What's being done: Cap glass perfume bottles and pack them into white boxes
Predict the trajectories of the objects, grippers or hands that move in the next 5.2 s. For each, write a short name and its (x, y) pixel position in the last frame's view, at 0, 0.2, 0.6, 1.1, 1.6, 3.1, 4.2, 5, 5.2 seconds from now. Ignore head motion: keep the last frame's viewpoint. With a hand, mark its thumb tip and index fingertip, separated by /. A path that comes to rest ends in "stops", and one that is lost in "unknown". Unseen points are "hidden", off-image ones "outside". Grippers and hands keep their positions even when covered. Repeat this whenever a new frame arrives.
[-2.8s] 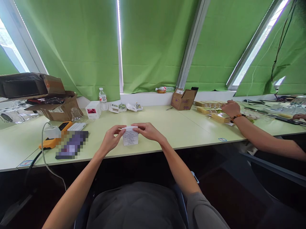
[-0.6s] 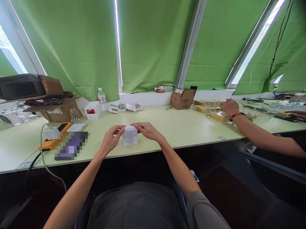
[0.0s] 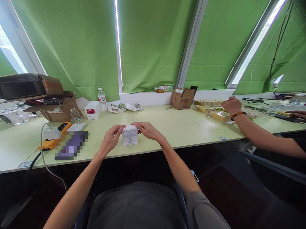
white box with green picture: (130, 135) (130, 135) (130, 135) (130, 135) (129, 136) (132, 137) (130, 132) (122, 123) (114, 120)
left hand: (123, 129)/(126, 127) (123, 129)/(126, 127) (123, 129)/(126, 128) (124, 129)/(126, 128) (124, 129)/(127, 128) (129, 134)/(130, 133) (132, 141)/(131, 136) (121, 157)/(124, 145) (121, 157)/(123, 145)
right hand: (136, 125)/(131, 127) (136, 125)/(131, 127) (136, 125)/(131, 127) (136, 126)/(131, 126) (132, 132)/(128, 129) (130, 140)/(130, 126) (134, 136)/(129, 123) (125, 128)/(121, 116) (117, 125)/(114, 113)

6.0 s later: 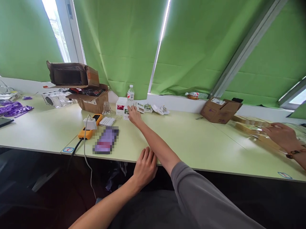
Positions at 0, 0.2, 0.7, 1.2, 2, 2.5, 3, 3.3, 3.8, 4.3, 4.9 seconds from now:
flat white box with yellow picture: (157, 109) (157, 109) (157, 109) (157, 109) (157, 109) (157, 109) (157, 113) (158, 118) (157, 133) (157, 139) (157, 138)
white cardboard insert: hidden hidden hidden hidden hidden hidden (167, 117) (169, 123) (172, 138) (176, 144) (173, 148)
glass perfume bottle with cap: (164, 109) (164, 109) (164, 109) (164, 109) (164, 109) (164, 110) (165, 113) (167, 118) (169, 131) (172, 138) (172, 137)
left hand: (156, 166)/(157, 155) (156, 166)/(157, 154) (156, 165)/(156, 155) (156, 165)/(156, 154) (154, 163)/(158, 151) (155, 164)/(160, 151) (154, 163)/(161, 151) (155, 164)/(160, 153) (154, 164)/(159, 154) (159, 168)/(158, 156) (174, 176)/(177, 165)
right hand: (131, 116)/(129, 107) (132, 116)/(129, 107) (128, 115)/(125, 105) (123, 112)/(126, 103) (164, 118)/(164, 113) (163, 117)/(163, 117) (165, 122)/(164, 121) (168, 130)/(166, 128) (171, 149)/(166, 145) (174, 159)/(170, 153) (171, 145)/(176, 130)

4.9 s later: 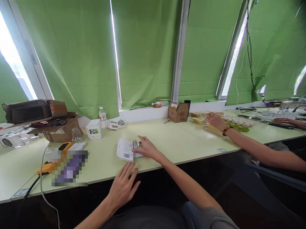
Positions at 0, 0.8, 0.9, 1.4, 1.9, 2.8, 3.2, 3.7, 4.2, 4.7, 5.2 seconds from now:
flat white box with yellow picture: (125, 150) (125, 150) (125, 150) (125, 150) (124, 144) (126, 142) (126, 137) stops
white cardboard insert: (138, 154) (138, 153) (138, 153) (136, 149) (136, 145) (133, 146) stops
glass perfume bottle with cap: (135, 144) (135, 143) (134, 141) (138, 135) (141, 133) stops
left hand: (137, 181)/(138, 169) (147, 173)/(145, 161) (146, 172)/(145, 161) (150, 174)/(145, 158) (146, 160)/(143, 149) (123, 139)/(121, 146) (121, 137)/(119, 138) (120, 137)/(121, 134) (123, 138)/(125, 137) stops
right hand: (134, 151)/(139, 137) (136, 146)/(138, 143) (136, 144)/(138, 143) (140, 138)/(141, 136) (143, 131)/(147, 127) (129, 140)/(132, 144) (127, 138)/(128, 137) (128, 137)/(126, 136) (128, 138)/(129, 138) stops

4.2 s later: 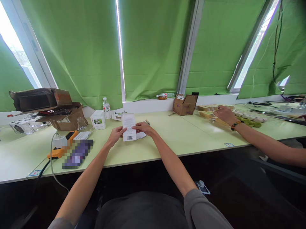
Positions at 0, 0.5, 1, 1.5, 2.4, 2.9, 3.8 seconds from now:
flat white box with yellow picture: (129, 127) (128, 129) (127, 127) (127, 126) (122, 124) (126, 124) (127, 122)
left hand: (127, 129)/(129, 127) (125, 128)/(128, 128) (125, 128)/(128, 128) (125, 128)/(126, 125) (120, 125)/(127, 125) (119, 123)/(125, 124) (123, 126)/(126, 127)
right hand: (132, 129)/(133, 129) (131, 129)/(132, 130) (132, 129)/(132, 130) (133, 125)/(132, 129) (128, 128)/(128, 132) (128, 129)/(129, 133) (130, 127)/(130, 128)

